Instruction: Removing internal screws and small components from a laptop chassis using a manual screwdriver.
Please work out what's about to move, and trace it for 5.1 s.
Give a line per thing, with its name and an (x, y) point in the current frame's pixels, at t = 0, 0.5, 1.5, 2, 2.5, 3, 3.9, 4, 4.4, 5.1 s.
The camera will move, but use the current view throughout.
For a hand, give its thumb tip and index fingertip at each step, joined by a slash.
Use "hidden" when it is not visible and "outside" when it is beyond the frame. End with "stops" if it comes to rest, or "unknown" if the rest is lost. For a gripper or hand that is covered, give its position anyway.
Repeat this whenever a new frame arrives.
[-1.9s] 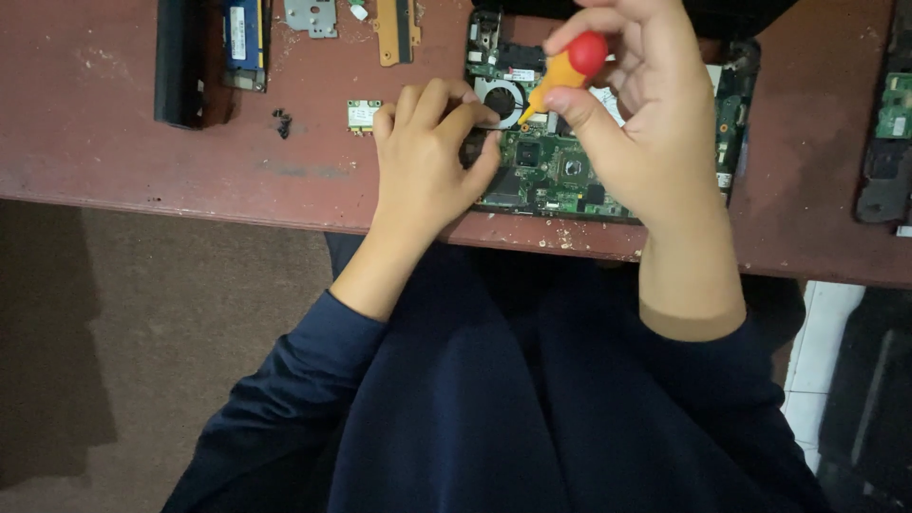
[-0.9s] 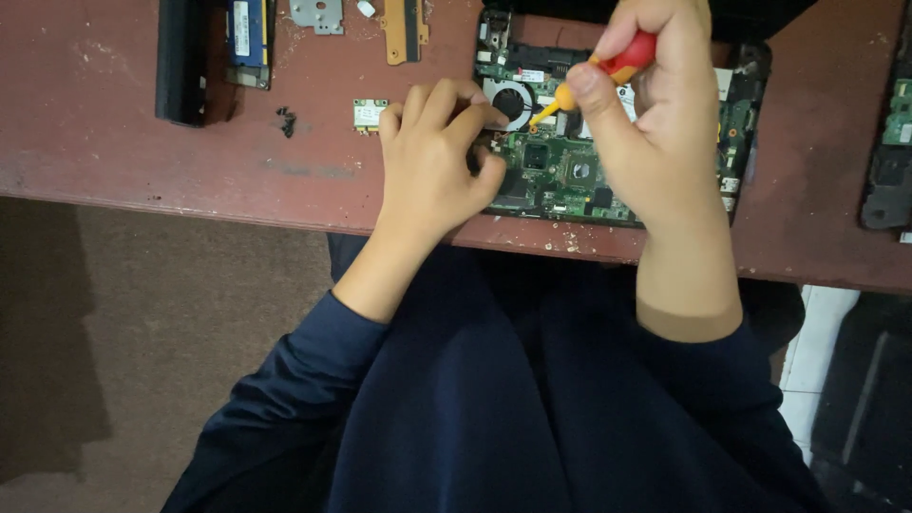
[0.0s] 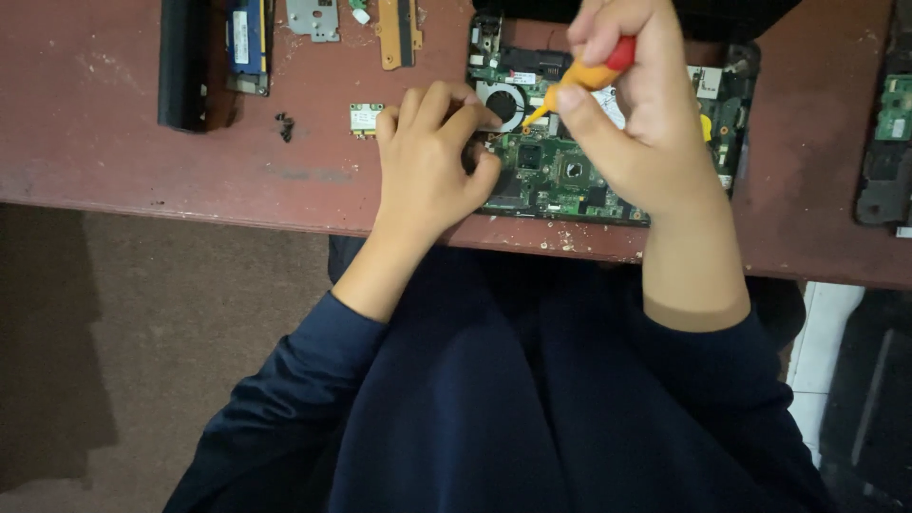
yellow screwdriver with red cap: (574, 83) (578, 84) (589, 77) (696, 88) (847, 205) (854, 190) (853, 221) (853, 223) (853, 230) (873, 231)
left hand: (478, 151)/(491, 129) (478, 149)/(491, 129) (489, 141)/(496, 127) (512, 129)/(511, 121) (498, 106)/(504, 128) (526, 117)/(520, 118) (491, 125)/(499, 94) (456, 77)/(459, 72) outside outside
right hand: (576, 86)/(589, 53) (579, 94)/(587, 58) (608, 75)/(602, 27) (740, 91)/(774, 35) outside outside unknown

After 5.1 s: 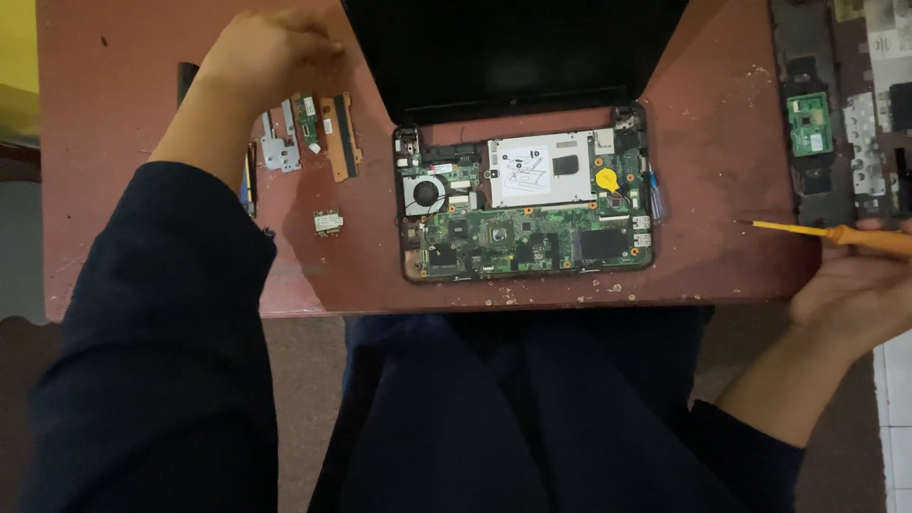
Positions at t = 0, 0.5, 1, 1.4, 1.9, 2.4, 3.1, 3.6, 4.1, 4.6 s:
yellow screwdriver with red cap: (846, 235) (846, 234) (795, 217) (534, 190) (479, 175) (524, 163) (628, 194) (777, 211) stops
small silver cooling fan: (425, 194) (425, 194) (425, 194) (425, 194) (425, 194) (419, 196) (401, 199) (273, 23) (310, 38) (317, 50)
left hand: (312, 76)/(335, 46) (268, 63)/(306, 52) (414, 231)/(399, 190) (446, 244)/(428, 228) (432, 256)/(422, 254) (412, 221)/(423, 177) (392, 219)/(413, 180) (293, 71)/(282, 6) (299, 58)/(322, 12) unknown
right hand: outside/(906, 233) outside/(909, 230) (869, 237)/(852, 213) (561, 190)/(596, 165) (485, 162)/(521, 137) (554, 136)/(577, 124) (660, 197)/(712, 171) (840, 227)/(854, 232) stops

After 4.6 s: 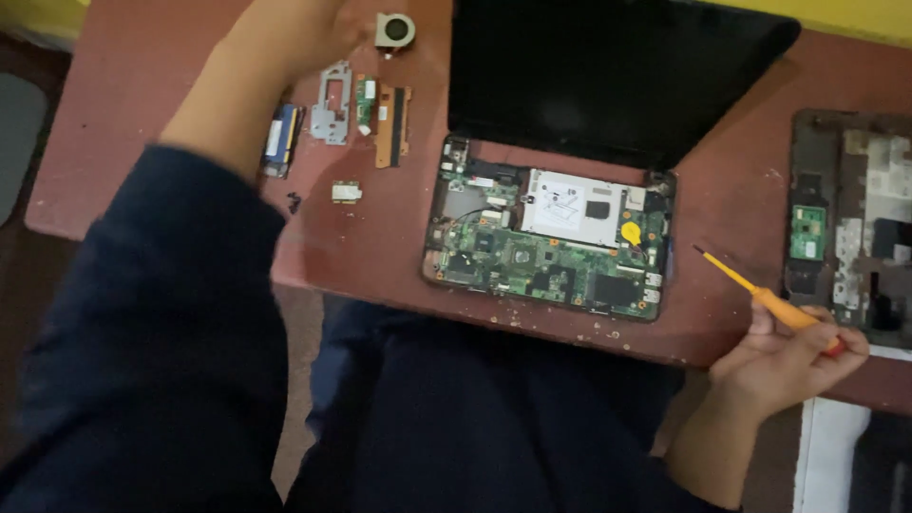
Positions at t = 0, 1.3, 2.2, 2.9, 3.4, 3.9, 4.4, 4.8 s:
yellow screwdriver with red cap: (771, 301) (779, 299) (778, 300) (793, 307) (766, 208) (744, 212) (738, 263) (682, 257)
right hand: (827, 321)/(834, 329) (837, 329)/(834, 322) (839, 322)/(834, 319) (852, 342)/(843, 329) (808, 210)/(838, 210) (798, 215)/(789, 207) (704, 237)/(700, 243) (657, 248)/(655, 240)

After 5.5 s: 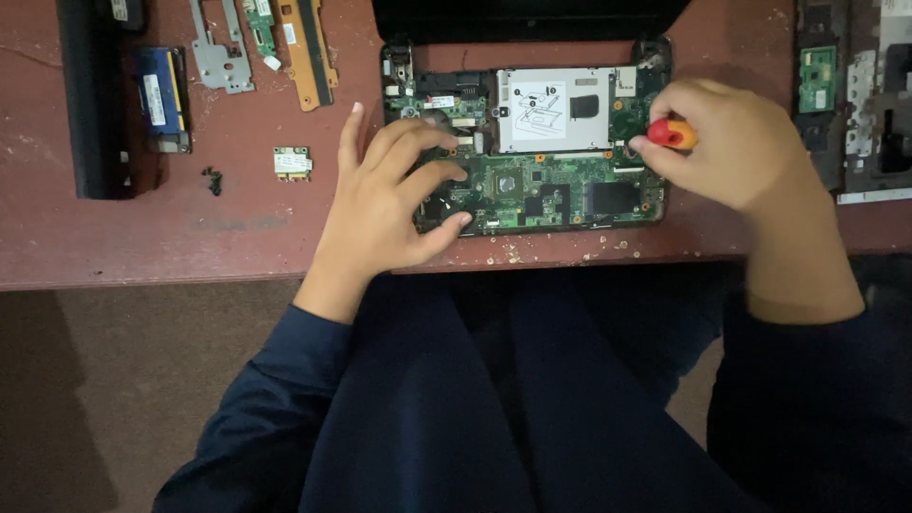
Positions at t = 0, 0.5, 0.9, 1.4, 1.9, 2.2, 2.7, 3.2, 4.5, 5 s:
yellow screwdriver with red cap: (683, 137) (678, 156) (681, 151) (717, 139) (715, 142) (720, 143) (714, 145) (708, 137) (709, 155) (703, 241)
left hand: (472, 210)/(457, 180) (471, 207)/(454, 179) (471, 206)/(454, 179) (471, 205)/(453, 181) (469, 208)/(453, 182) (471, 207)/(452, 181) (469, 207)/(453, 181) (470, 205)/(452, 181) (484, 218)/(465, 155) (473, 215)/(453, 174)
right hand: (647, 146)/(662, 137) (627, 155)/(639, 146) (654, 151)/(641, 137) (658, 148)/(651, 143) (661, 147)/(654, 148) (666, 150)/(660, 147) (657, 157)/(665, 153) (661, 148)/(655, 143) (669, 131)/(667, 133) (650, 218)/(657, 211)

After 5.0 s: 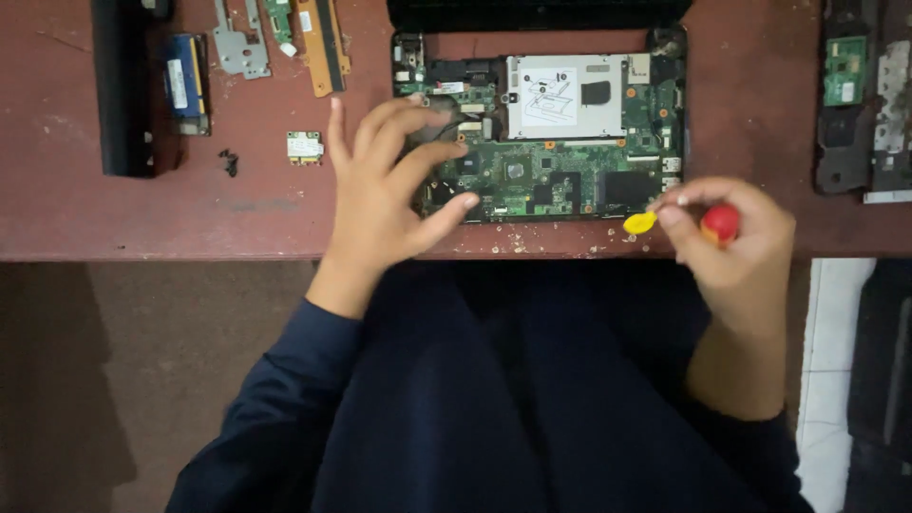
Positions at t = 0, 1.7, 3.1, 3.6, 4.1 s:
yellow screwdriver with red cap: (718, 232) (871, 129) (736, 8) outside (735, 10)
yellow coin cell battery with wire: (640, 222) (262, 109) stops
left hand: (481, 198)/(463, 157) (479, 232)/(463, 135) (490, 226)/(466, 154) stops
right hand: (663, 208)/(671, 201) (818, 112)/(844, 84) outside outside outside

